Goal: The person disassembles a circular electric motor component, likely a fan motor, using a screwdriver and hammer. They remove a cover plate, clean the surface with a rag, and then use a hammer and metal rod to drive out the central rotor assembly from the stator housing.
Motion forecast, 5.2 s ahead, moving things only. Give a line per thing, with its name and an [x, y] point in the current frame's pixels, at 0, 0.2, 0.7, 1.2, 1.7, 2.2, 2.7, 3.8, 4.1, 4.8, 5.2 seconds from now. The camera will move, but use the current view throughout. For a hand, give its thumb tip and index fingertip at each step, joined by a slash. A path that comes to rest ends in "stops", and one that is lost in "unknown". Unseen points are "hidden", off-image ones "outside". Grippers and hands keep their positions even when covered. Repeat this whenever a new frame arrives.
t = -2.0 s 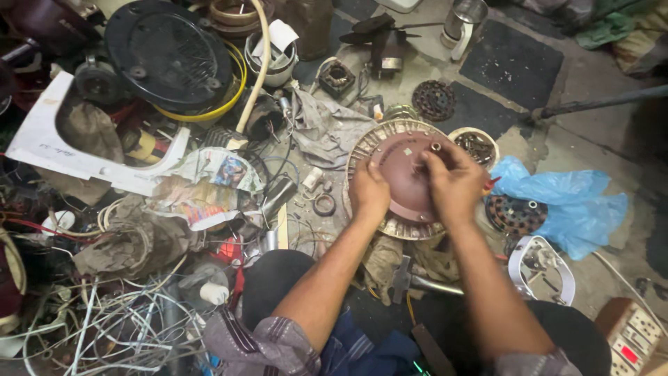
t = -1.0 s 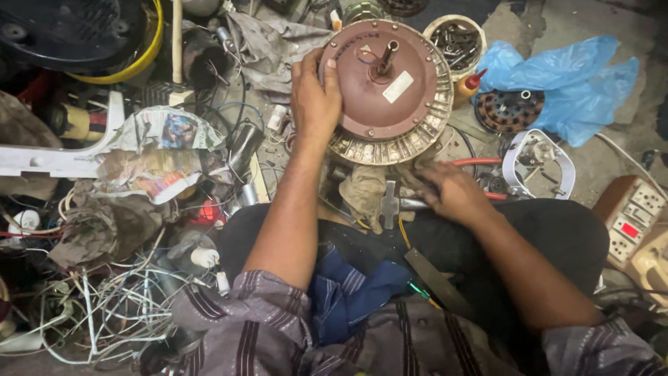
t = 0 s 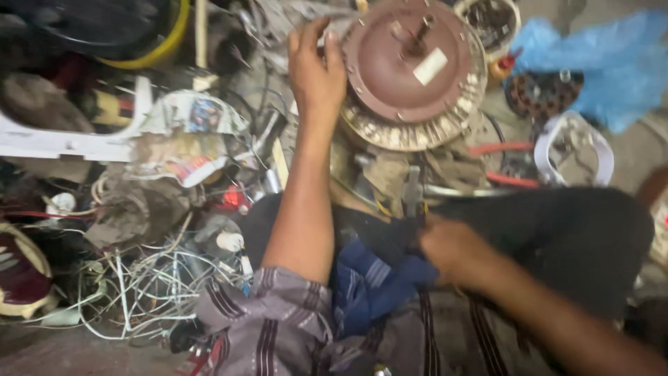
maroon round motor cover: [407, 61] [407, 61] [404, 56] [396, 52] [396, 54] [394, 57] [397, 53] [391, 51] [404, 39] [398, 43] [395, 45]
cream ribbed fan motor body: [410, 79] [410, 79] [410, 79] [410, 79] [410, 79] [410, 79] [410, 79] [403, 75] [414, 62] [406, 65] [402, 68]
green-handled screwdriver with yellow shaft: [504, 249] [529, 233] [612, 177] outside outside outside outside outside outside outside outside
left hand: [331, 36]/[323, 19] [302, 38]/[296, 23] [427, 76]/[441, 53] [464, 26]/outside [460, 23]/outside [459, 27]/outside [451, 48]/[481, 7] [457, 49]/[460, 37] [442, 83]/[450, 66] [424, 108]/[425, 91] [409, 85]/[399, 79]
right hand: [426, 264]/[421, 254] [421, 270]/[413, 250] outside/[625, 87] outside outside outside outside outside outside outside outside

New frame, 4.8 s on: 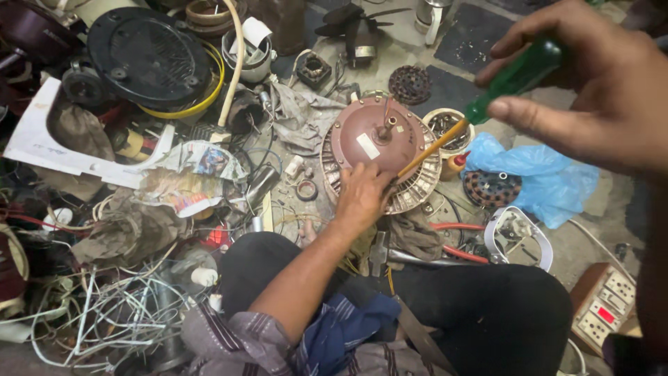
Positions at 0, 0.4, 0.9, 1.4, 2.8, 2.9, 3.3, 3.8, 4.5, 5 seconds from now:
green-handled screwdriver with yellow shaft: [470, 118] [559, 52] [528, 46] [486, 85] [489, 126] [499, 125] [519, 142] [507, 144] [477, 131] [476, 129]
left hand: [393, 189]/[394, 176] [383, 170]/[376, 165] [343, 145]/[327, 130] [338, 138]/[332, 119] [403, 180]/[405, 177] [403, 181]/[404, 179] [397, 178]/[396, 171] [336, 135]/[331, 119] [337, 136]/[329, 125] [336, 128]/[334, 119]
right hand: [507, 97]/[509, 49] [648, 20]/[633, 11] [584, 33]/outside [523, 81]/[533, 48] [576, 61]/[552, 74] [622, 45]/[563, 89] [639, 84]/[592, 127] [567, 102]/[558, 138] [525, 114]/[519, 116] [513, 106]/[501, 90]

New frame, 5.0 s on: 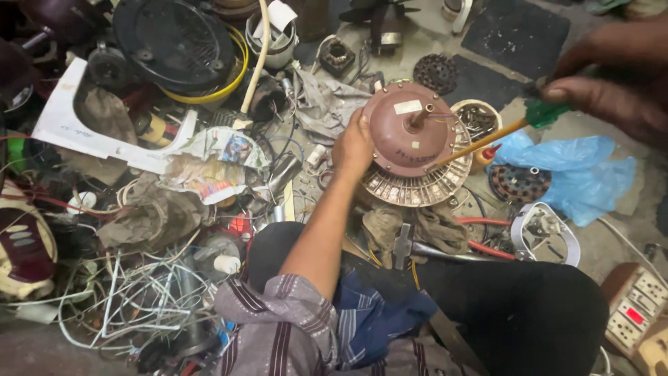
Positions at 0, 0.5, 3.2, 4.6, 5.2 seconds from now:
green-handled screwdriver with yellow shaft: [524, 122] [518, 114] hidden [540, 145] [550, 143]
left hand: [364, 119]/[361, 109] [407, 167]/[405, 148] [362, 124]/[359, 109] [365, 120]/[362, 105] [363, 117]/[359, 100]
right hand: [568, 99]/[555, 82] [550, 96]/[557, 56] unknown

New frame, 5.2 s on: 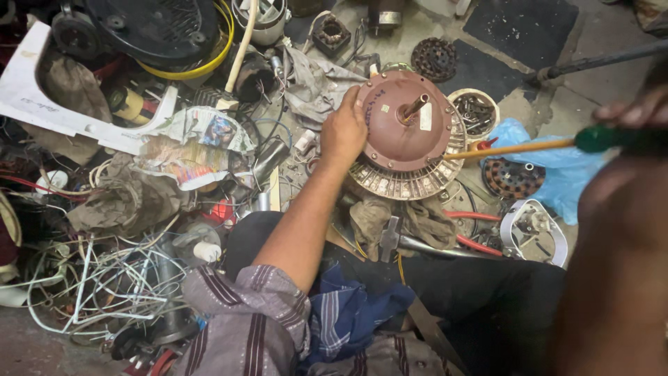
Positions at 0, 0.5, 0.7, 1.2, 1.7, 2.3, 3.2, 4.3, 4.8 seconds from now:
maroon round motor cover: [403, 121] [404, 121] [406, 122] [409, 114] [403, 111] [390, 128] [409, 120] [404, 125] [401, 124]
green-handled screwdriver with yellow shaft: [569, 143] [559, 103] [555, 108] [567, 82] [550, 93] [602, 160] [435, 201] stops
hammer with steel handle: [403, 241] [403, 241] [403, 241] [403, 241] [403, 241] [403, 241] [412, 243] [568, 148] [543, 160]
left hand: [358, 105]/[355, 86] [360, 102]/[361, 83] [363, 101]/[359, 80] [485, 136]/[491, 114] [429, 164]/[424, 151] [421, 167]/[421, 158] [412, 126]/[392, 68] [421, 129]/[403, 72] [413, 129]/[402, 71]
right hand: [605, 136]/[609, 134] outside/[648, 79] outside/[665, 33] [503, 108]/[525, 90] [497, 122]/[505, 105] [546, 171]/[544, 159] [433, 263]/[424, 250] [504, 168]/[511, 155] [493, 179]/[510, 145]

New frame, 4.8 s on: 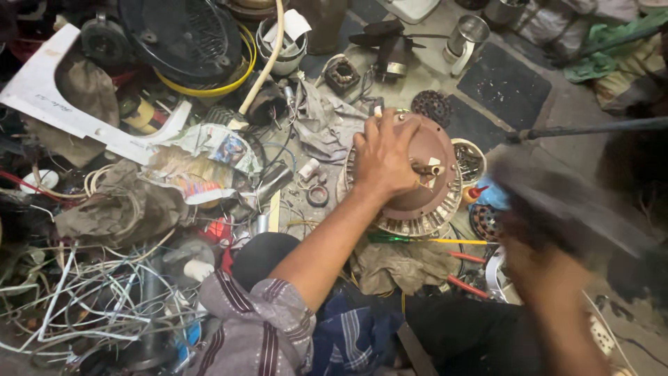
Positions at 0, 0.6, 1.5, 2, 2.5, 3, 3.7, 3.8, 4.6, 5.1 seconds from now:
maroon round motor cover: [411, 167] [413, 168] [425, 172] [424, 174] [423, 176] [423, 182] [414, 181] stops
hammer with steel handle: [558, 214] [482, 194] [552, 196] [607, 191] [585, 170] [583, 154] [445, 295] [426, 302] [412, 284] [412, 284]
left hand: [422, 172]/[417, 121] [426, 171]/[413, 113] [429, 181]/[429, 123] [431, 180]/[426, 124] [448, 172]/[416, 131] [446, 176]/[417, 134] [437, 179]/[414, 138] [435, 184]/[415, 137] [394, 158]/[395, 136] [395, 162]/[397, 140]
right hand: [495, 226]/[511, 196] [487, 231]/[499, 214] [516, 218]/[528, 189] [552, 222]/[562, 199] [536, 202]/[547, 174] [529, 203]/[540, 189] [462, 309]/[462, 284] [452, 316]/[441, 294] [442, 192]/[453, 167] [450, 162]/[452, 158]

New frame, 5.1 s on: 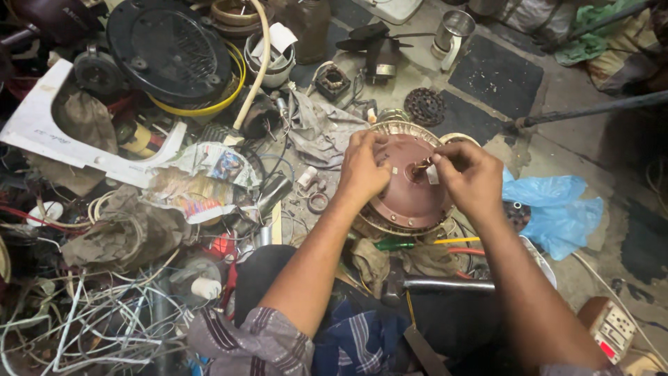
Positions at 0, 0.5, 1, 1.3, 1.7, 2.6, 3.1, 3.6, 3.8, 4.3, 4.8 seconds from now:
maroon round motor cover: [407, 182] [406, 180] [405, 182] [405, 180] [407, 180] [405, 178] [407, 183] [477, 126] [585, 93] [475, 267] [466, 269]
left hand: [383, 162]/[383, 140] [386, 161]/[384, 139] [387, 161]/[384, 140] [386, 162]/[385, 140] [409, 175]/[400, 147] [420, 170]/[399, 149] [402, 166]/[391, 141] [407, 120]/[407, 60] [446, 68]/[457, 8] [409, 215]/[393, 155] [410, 214]/[389, 156]
right hand: [436, 157]/[438, 153] [425, 180]/[438, 143] [423, 176]/[425, 166] [440, 156]/[443, 152] [442, 149]/[448, 145] [429, 150]/[433, 142] [446, 196]/[445, 198] [547, 133]/[519, 117] outside/[643, 114] [459, 288]/[464, 275] [437, 289]/[450, 270]

